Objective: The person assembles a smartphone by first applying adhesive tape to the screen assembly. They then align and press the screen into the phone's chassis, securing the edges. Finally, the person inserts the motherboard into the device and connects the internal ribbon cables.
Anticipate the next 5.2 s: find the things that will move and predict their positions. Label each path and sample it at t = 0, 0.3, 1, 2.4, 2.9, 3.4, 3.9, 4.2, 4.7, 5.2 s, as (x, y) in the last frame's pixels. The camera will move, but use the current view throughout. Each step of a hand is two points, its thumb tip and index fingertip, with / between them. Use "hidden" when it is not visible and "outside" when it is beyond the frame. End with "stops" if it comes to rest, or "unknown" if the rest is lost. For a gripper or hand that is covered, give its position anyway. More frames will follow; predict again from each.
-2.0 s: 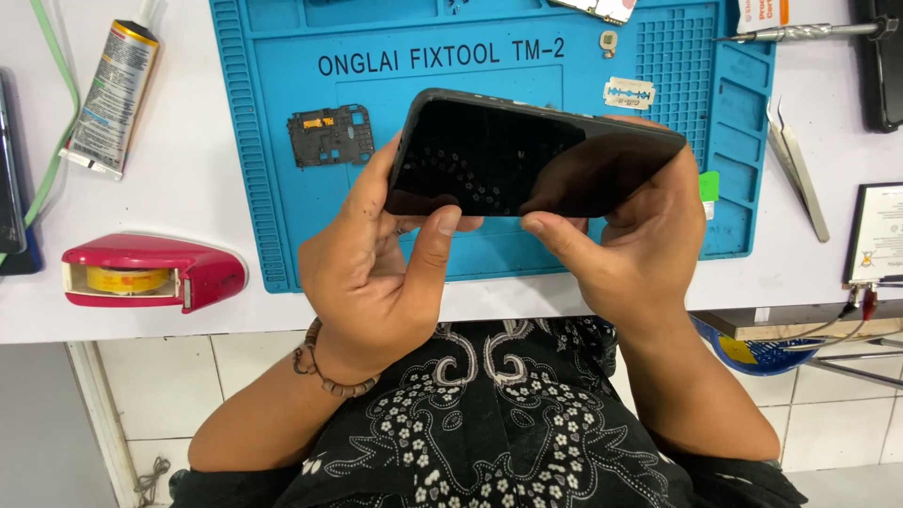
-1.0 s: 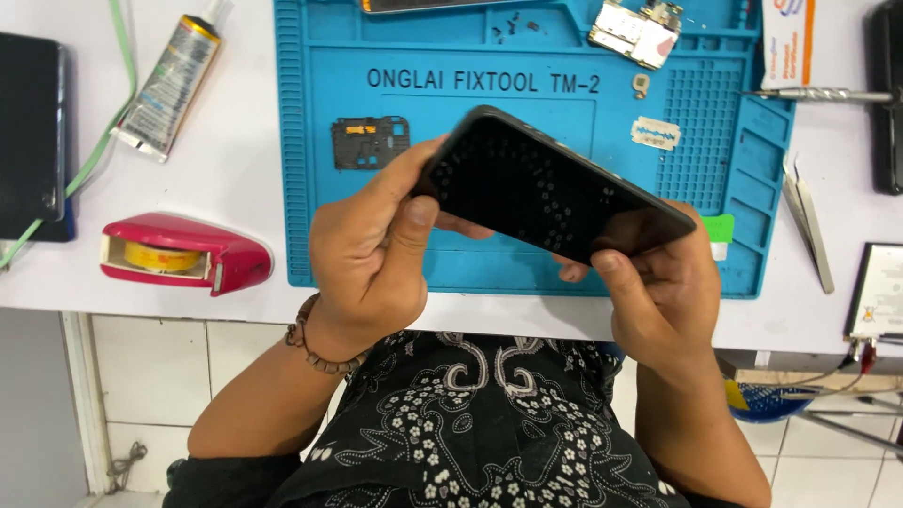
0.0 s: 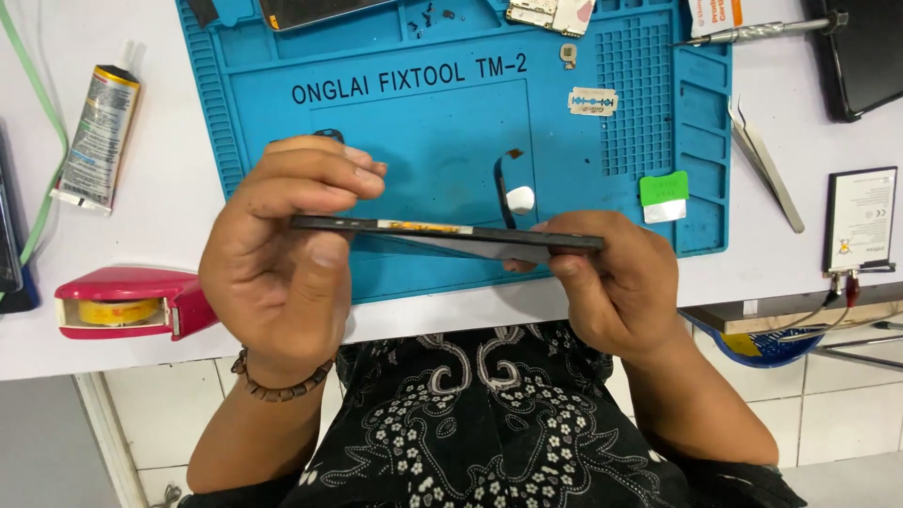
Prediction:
smartphone chassis with screen: (449, 236) (452, 243) (452, 267) (409, 196) (405, 181) (333, 125) (334, 123) (331, 116) (352, 115) (367, 123)
green phone motherboard: (550, 13) (550, 13) (550, 13) (550, 13) (550, 13) (547, 7) (552, 6) (511, 69) (501, 78) (517, 61)
left hand: (325, 229)/(341, 208) (357, 250)/(367, 235) (362, 270)/(365, 235) (385, 225)/(391, 132) (395, 187)/(394, 136) (318, 133)/(277, 64) (323, 132)/(290, 73) (323, 125)/(294, 69) (343, 128)/(318, 74) (364, 137)/(319, 72)
right hand: (563, 257)/(544, 230) (571, 262)/(551, 225) (554, 281)/(564, 257) (515, 254)/(542, 232) (525, 212)/(550, 150) (569, 25)/outside (584, 27)/(603, 19) (557, 70)/(563, 45) (521, 88)/(522, 42) (530, 72)/(543, 53)

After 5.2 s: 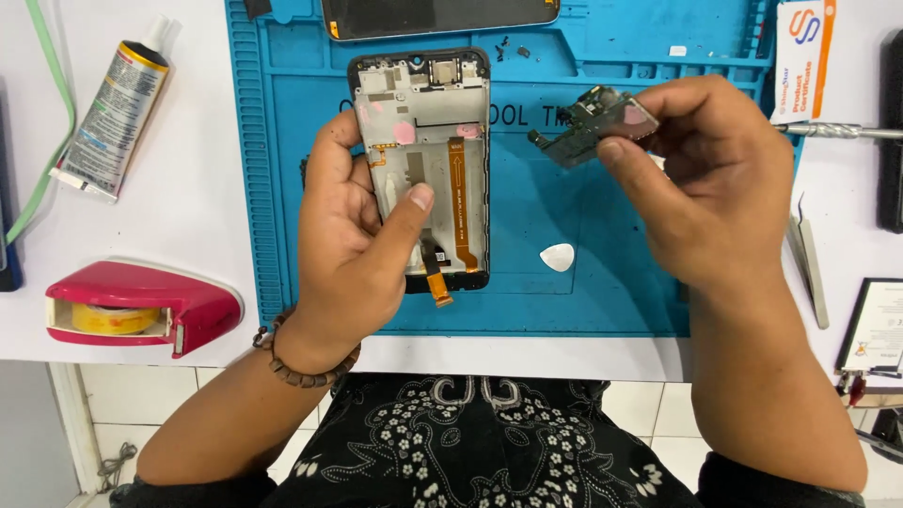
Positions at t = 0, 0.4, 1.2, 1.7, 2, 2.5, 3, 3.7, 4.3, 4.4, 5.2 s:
smartphone chassis with screen: (426, 169) (465, 188) (476, 194) (474, 195) (490, 196) (480, 191) (499, 193) (509, 218) (500, 207) stops
green phone motherboard: (597, 124) (641, 127) (621, 160) (616, 165) (565, 211) (528, 207) (584, 171) (569, 142) (567, 298) (567, 296) (565, 281)
left hand: (422, 186)/(381, 104) (454, 203)/(428, 117) (459, 210)/(422, 118) (459, 203)/(432, 112) (483, 240)/(502, 210) (491, 244)/(488, 248) (498, 248)/(506, 218) (489, 230)/(462, 118) (474, 228)/(441, 120) (474, 229)/(444, 123) (481, 237)/(453, 134)
right hand: (607, 137)/(627, 121) (662, 132)/(664, 96) (632, 182)/(656, 111) (611, 196)/(654, 108) (614, 201)/(608, 220) (597, 222)/(635, 198) (630, 181)/(632, 160) (623, 168)/(631, 145) (624, 273)/(603, 272) (622, 270)/(599, 271) (616, 254)/(596, 251)

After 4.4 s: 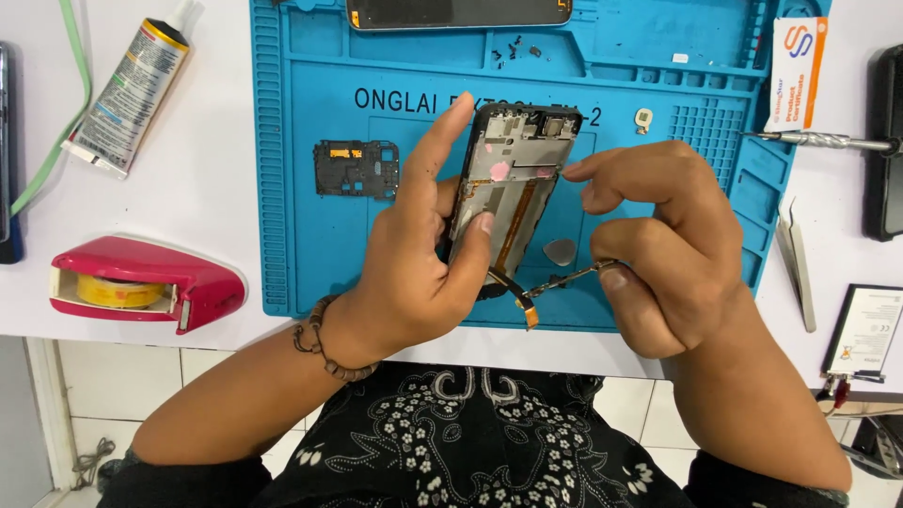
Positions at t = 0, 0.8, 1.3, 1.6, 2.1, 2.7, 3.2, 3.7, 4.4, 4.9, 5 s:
green phone motherboard: (571, 278) (570, 265) (590, 231) (648, 144) (602, 181) (610, 189) (620, 170) (623, 138) (642, 128) (576, 140) (579, 135)
right hand: (624, 255)/(601, 258) (618, 241)/(598, 240) (639, 210)/(628, 203) (699, 144)/(696, 128) (658, 176)/(670, 154) (667, 179)/(673, 157) (681, 164)/(689, 143) (674, 128)/(674, 119) (693, 117)/(695, 106) (622, 156)/(655, 142) (624, 154)/(656, 139)

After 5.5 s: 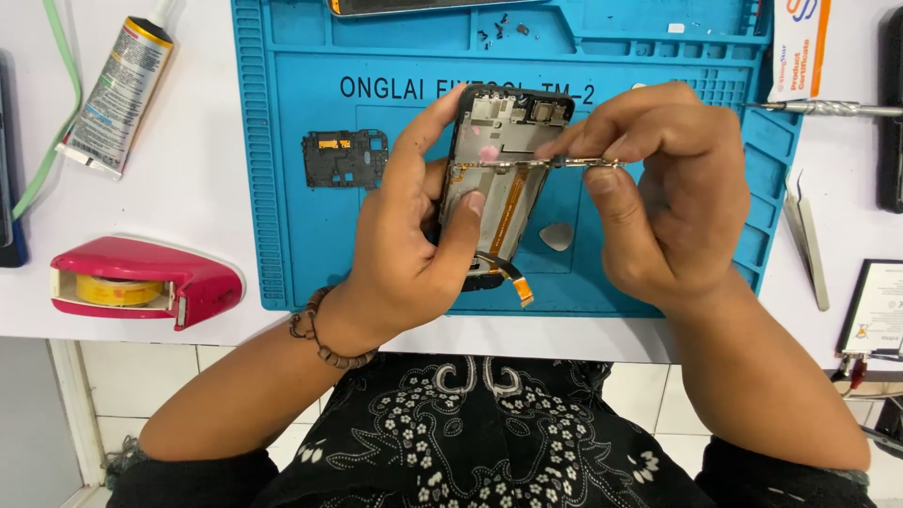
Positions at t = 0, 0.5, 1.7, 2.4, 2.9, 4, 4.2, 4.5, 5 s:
smartphone chassis with screen: (501, 181) (471, 183) (471, 189) (468, 193) (473, 199) (485, 202) stops
green phone motherboard: (543, 164) (555, 147) (554, 149) (505, 153) (494, 161) (501, 171) stops
left hand: (477, 195)/(453, 98) (486, 188)/(448, 132) (495, 192)/(452, 134) (495, 194)/(444, 130) (503, 203)/(448, 127) (516, 211)/(458, 124) (517, 210)/(463, 128) (519, 210)/(467, 132) (520, 213)/(468, 136)
right hand: (603, 163)/(625, 152) (608, 158)/(636, 136) (606, 164)/(637, 146) (553, 159)/(580, 145) (542, 167)/(572, 160) (539, 169)/(573, 170) stops

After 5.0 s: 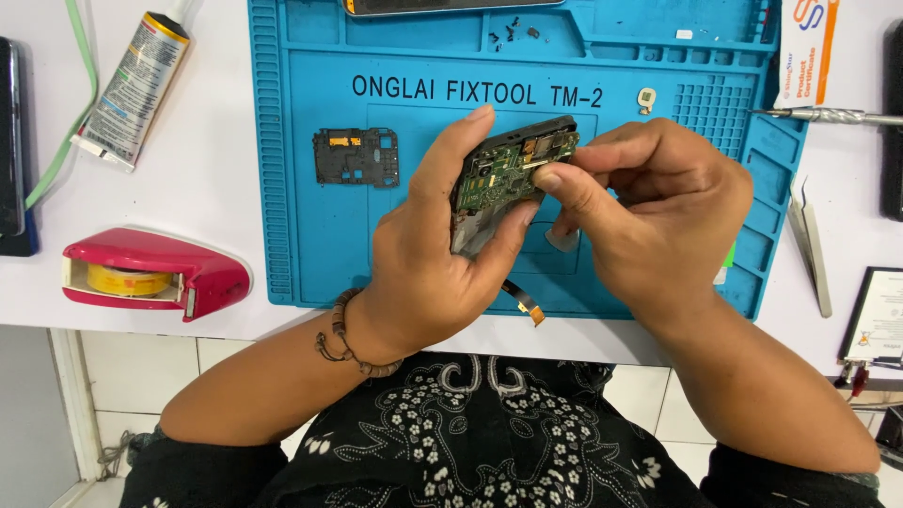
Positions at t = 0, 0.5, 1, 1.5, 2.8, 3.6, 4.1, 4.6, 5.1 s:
smartphone chassis with screen: (499, 198) (500, 199) (501, 206) (482, 204) (479, 193) (464, 180) stops
green phone motherboard: (514, 171) (513, 171) (510, 173) (485, 161) (481, 146) (459, 129) stops
left hand: (529, 210)/(481, 132) (529, 213)/(483, 137) (526, 220)/(480, 124) (494, 188)/(466, 135) (486, 187)/(451, 97) (463, 167)/(418, 79) stops
right hand: (545, 168)/(582, 173) (541, 170)/(584, 175) (538, 167)/(576, 173) (534, 203)/(547, 158) (540, 210)/(546, 128) (527, 225)/(526, 151) (520, 220)/(522, 161) (508, 210)/(523, 163) (517, 213)/(520, 157)

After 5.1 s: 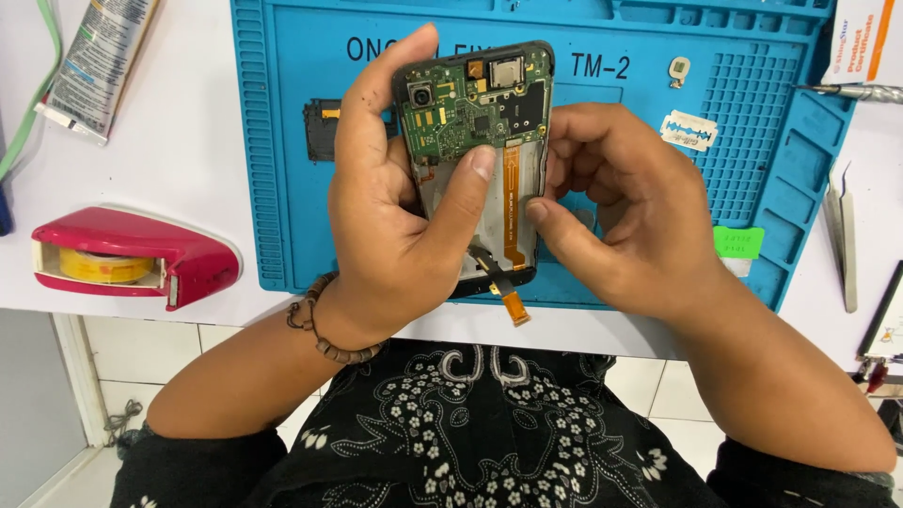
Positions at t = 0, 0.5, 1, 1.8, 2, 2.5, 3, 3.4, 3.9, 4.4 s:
smartphone chassis with screen: (476, 162) (483, 164) (479, 165) (491, 175) (491, 174) (491, 174) (499, 175) (503, 175) (498, 177) (498, 181)
green phone motherboard: (474, 106) (484, 111) (477, 105) (492, 117) (492, 117) (494, 123) (503, 135) (508, 142) (501, 130) (501, 129)
left hand: (479, 151)/(423, 46) (487, 157)/(436, 51) (482, 151)/(428, 44) (492, 157)/(452, 53) (491, 161)/(452, 55) (494, 167)/(448, 61) (504, 177)/(456, 74) (510, 181)/(465, 81) (500, 173)/(463, 69) (500, 173)/(469, 69)
right hand: (534, 201)/(540, 138) (541, 194)/(541, 134) (541, 208)/(540, 135) (542, 211)/(564, 178) (544, 204)/(567, 177) (542, 186)/(559, 179) (562, 179)/(568, 175) (570, 175)/(579, 174) (556, 186)/(580, 179) (555, 192)/(577, 166)

